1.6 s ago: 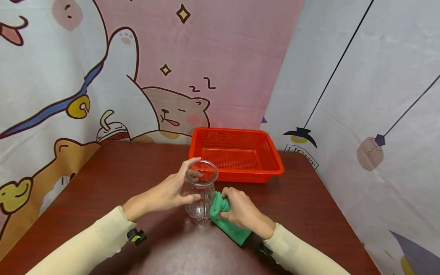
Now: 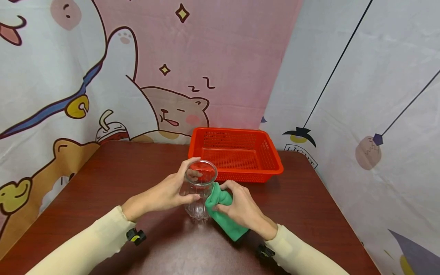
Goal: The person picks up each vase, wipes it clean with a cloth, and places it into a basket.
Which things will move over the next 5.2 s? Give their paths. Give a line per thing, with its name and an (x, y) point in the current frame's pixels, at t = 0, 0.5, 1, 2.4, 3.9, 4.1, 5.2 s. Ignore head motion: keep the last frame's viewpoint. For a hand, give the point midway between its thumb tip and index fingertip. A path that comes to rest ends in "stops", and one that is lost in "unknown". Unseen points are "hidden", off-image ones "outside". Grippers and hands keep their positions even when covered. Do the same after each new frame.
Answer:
green cloth: (223, 212) (222, 205) (222, 201) (231, 200) stops
right hand: (220, 200) (218, 191) (220, 185) (230, 185) stops

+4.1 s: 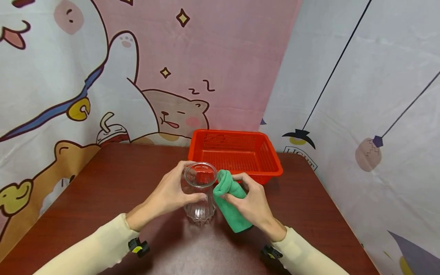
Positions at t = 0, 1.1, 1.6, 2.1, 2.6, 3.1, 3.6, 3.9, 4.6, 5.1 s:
green cloth: (230, 202) (231, 203) (230, 204) (230, 205) (227, 205) (223, 201) (221, 202) (221, 204) (222, 209) (224, 214)
right hand: (228, 187) (229, 188) (228, 189) (227, 190) (225, 189) (221, 185) (218, 186) (217, 188) (217, 197) (219, 204)

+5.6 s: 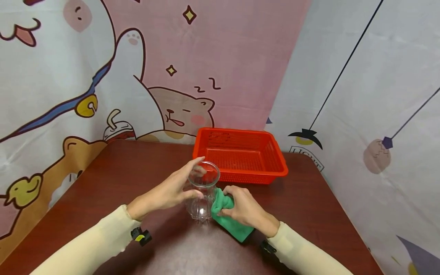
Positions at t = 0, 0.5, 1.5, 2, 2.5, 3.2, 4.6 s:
green cloth: (230, 217) (231, 219) (230, 220) (230, 220) (230, 220) (228, 215) (226, 198)
right hand: (224, 209) (226, 210) (227, 209) (225, 210) (224, 210) (221, 203) (224, 182)

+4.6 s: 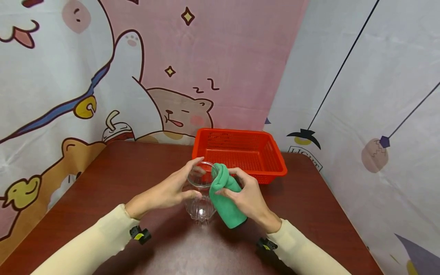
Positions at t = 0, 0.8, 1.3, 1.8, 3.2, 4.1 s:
green cloth: (225, 198) (226, 198) (225, 199) (225, 206) (228, 218) (230, 220)
right hand: (223, 182) (222, 182) (220, 184) (218, 191) (222, 209) (224, 212)

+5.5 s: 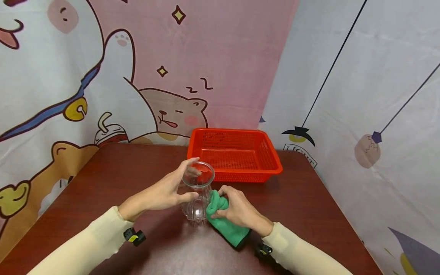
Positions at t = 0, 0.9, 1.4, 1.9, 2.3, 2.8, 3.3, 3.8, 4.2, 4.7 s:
green cloth: (225, 219) (222, 211) (221, 203) (222, 197) (223, 197) (223, 198) (222, 198) (221, 199) (220, 201) (221, 206)
right hand: (218, 209) (215, 196) (214, 187) (217, 181) (217, 181) (218, 181) (218, 182) (216, 183) (215, 184) (214, 190)

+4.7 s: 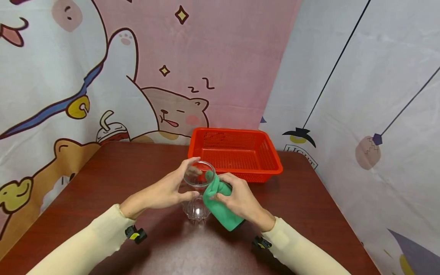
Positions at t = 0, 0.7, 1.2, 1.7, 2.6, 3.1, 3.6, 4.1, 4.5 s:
green cloth: (221, 205) (223, 209) (224, 212) (226, 218) stops
right hand: (215, 189) (217, 198) (218, 204) (220, 209) (219, 209) (219, 209) (219, 208) stops

